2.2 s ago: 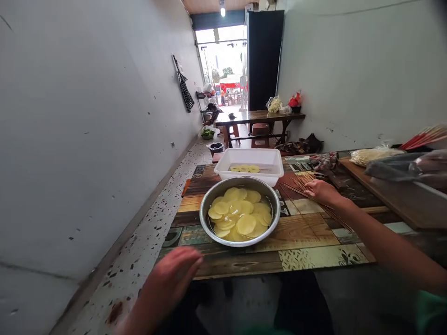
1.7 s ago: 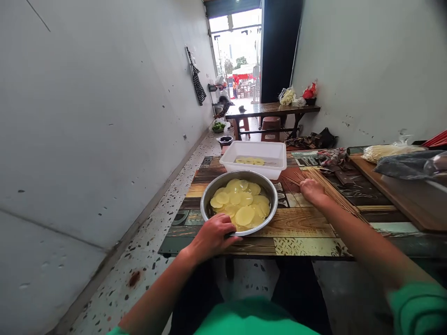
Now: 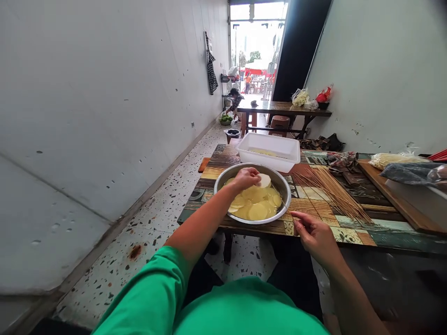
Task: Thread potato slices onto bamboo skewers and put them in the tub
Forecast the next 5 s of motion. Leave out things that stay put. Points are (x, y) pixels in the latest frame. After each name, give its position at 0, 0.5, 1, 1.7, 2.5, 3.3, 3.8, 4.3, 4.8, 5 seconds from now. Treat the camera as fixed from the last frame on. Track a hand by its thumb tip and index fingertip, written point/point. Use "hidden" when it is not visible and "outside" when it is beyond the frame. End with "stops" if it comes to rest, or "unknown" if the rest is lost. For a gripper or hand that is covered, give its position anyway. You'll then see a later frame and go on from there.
bamboo skewer: (293, 215) (283, 209) (279, 206) stops
pale potato slice: (263, 181) (260, 176) (260, 172) (261, 171) (263, 173) (264, 172) (264, 174) stops
left hand: (262, 181)/(260, 180) (261, 171)/(255, 173) (260, 170)/(253, 170) (260, 170)/(253, 170) (262, 172)/(255, 172) (265, 170)/(258, 172) (264, 170)/(258, 172) (264, 171)/(259, 173) (267, 171)/(262, 174) (268, 172)/(262, 175)
right hand: (293, 221)/(288, 215) (283, 211)/(277, 209) (279, 207)/(273, 204) (278, 205)/(272, 203) (278, 205)/(271, 203) (280, 203)/(276, 204) (280, 203)/(277, 207) (280, 205)/(277, 207) (278, 202)/(276, 204) (278, 202)/(276, 204)

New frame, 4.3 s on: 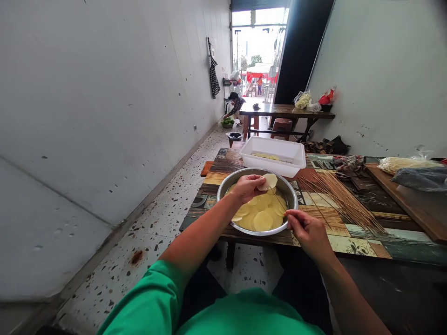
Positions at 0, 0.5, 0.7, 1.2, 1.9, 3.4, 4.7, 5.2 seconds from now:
bamboo skewer: (289, 216) (287, 212) (288, 212) (288, 208) (298, 208) (292, 226) stops
pale potato slice: (270, 181) (271, 181) (272, 182) (279, 190) (292, 197) (287, 216) stops
yellow potato slice: hidden hidden hidden hidden (263, 199) (253, 177) (256, 173) (253, 176)
left hand: (269, 177)/(264, 179) (272, 178)/(267, 181) (273, 179)/(268, 182) (279, 185)/(273, 187) (264, 203)/(269, 200) (254, 173)/(253, 170) (259, 177)/(253, 173) (258, 177)/(255, 173)
right hand: (287, 215)/(283, 216) (285, 211)/(282, 212) (285, 211)/(283, 212) (284, 206)/(282, 209) (300, 211)/(296, 214) (299, 233)/(291, 231) stops

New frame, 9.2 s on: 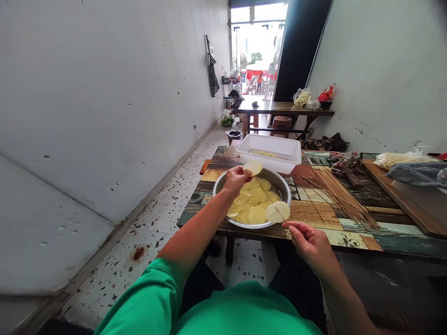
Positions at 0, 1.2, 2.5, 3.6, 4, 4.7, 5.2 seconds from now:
bamboo skewer: (284, 220) (283, 216) (289, 214) (291, 219) (292, 220) (298, 227) (288, 228)
pale potato slice: (277, 212) (277, 208) (284, 207) (290, 223) (293, 223) (301, 232) (287, 228)
yellow potato slice: (253, 168) (257, 172) (261, 169) (264, 176) (264, 179) (257, 175) (258, 172)
left hand: (254, 172)/(249, 171) (258, 170)/(253, 169) (264, 170)/(256, 169) (267, 178)/(258, 178) (266, 178)/(257, 178) (260, 175)/(253, 168) (259, 174)/(250, 174)
right hand: (288, 225)/(282, 227) (287, 223)/(281, 221) (299, 209)/(294, 207) (269, 191)/(263, 194) (269, 194)/(262, 192) (272, 197)/(266, 199) (263, 193)/(260, 196)

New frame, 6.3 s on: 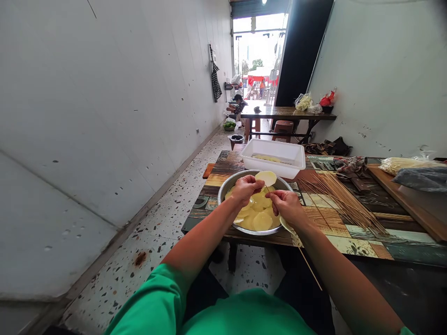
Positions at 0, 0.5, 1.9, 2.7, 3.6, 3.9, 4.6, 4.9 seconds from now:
bamboo skewer: (291, 231) (288, 230) (287, 230) (289, 221) (290, 218) (289, 210) (293, 215) (295, 213)
pale potato slice: (288, 226) (287, 231) (284, 227) (282, 213) (283, 209) (284, 201) (286, 206) (290, 205)
yellow potato slice: (266, 178) (267, 180) (270, 184) (261, 177) (273, 180) (279, 184) (273, 181) (276, 181)
left hand: (268, 182)/(257, 183) (265, 176)/(259, 180) (269, 181)/(263, 181) (260, 176)/(255, 176) (271, 183)/(270, 183) (277, 183)/(274, 185) (275, 177)/(269, 187) (271, 175)/(272, 184)
right hand: (268, 194)/(264, 199) (269, 195)/(264, 198) (269, 192)/(267, 199) (301, 218)/(297, 213) (288, 220)/(284, 225) (287, 213)/(283, 218) (294, 219)/(288, 218) (296, 217)/(291, 221)

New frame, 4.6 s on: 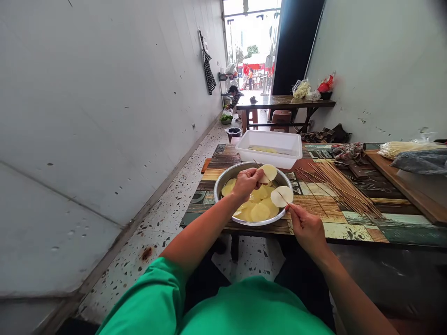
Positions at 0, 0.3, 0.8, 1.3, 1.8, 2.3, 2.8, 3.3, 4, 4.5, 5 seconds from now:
bamboo skewer: (288, 205) (291, 202) (299, 202) (295, 214) (291, 217) (291, 216) (291, 216) (289, 214) (290, 215) (290, 213) (289, 209)
pale potato slice: (282, 196) (285, 195) (293, 195) (289, 207) (285, 210) (285, 210) (285, 209) (283, 207) (284, 210) (284, 207) (283, 203)
yellow potato slice: (267, 172) (271, 172) (281, 169) (272, 182) (268, 187) (268, 186) (269, 186) (267, 185) (267, 187) (267, 184) (267, 178)
yellow potato slice: hidden hidden (265, 206) (259, 173) (253, 166) (254, 166) (256, 166) (256, 169) (256, 170) (257, 170) (260, 164)
left hand: (269, 167)/(264, 178) (266, 165)/(268, 174) (266, 216)/(264, 210) (257, 172)/(252, 172) (257, 170)/(245, 165) (257, 167)/(245, 166) (257, 169)/(247, 166) (258, 170)/(249, 167) (254, 169)/(250, 170) (253, 167)/(249, 169) (253, 159)/(252, 164)
right hand: (289, 209)/(284, 208) (291, 206)/(287, 210) (300, 207)/(295, 211) (296, 218)/(292, 222) (293, 222)/(288, 225) (293, 221)/(287, 224) (293, 220)/(287, 224) (290, 218)/(285, 221) (292, 221)/(286, 223) (290, 218)/(285, 220) (290, 215)/(284, 216)

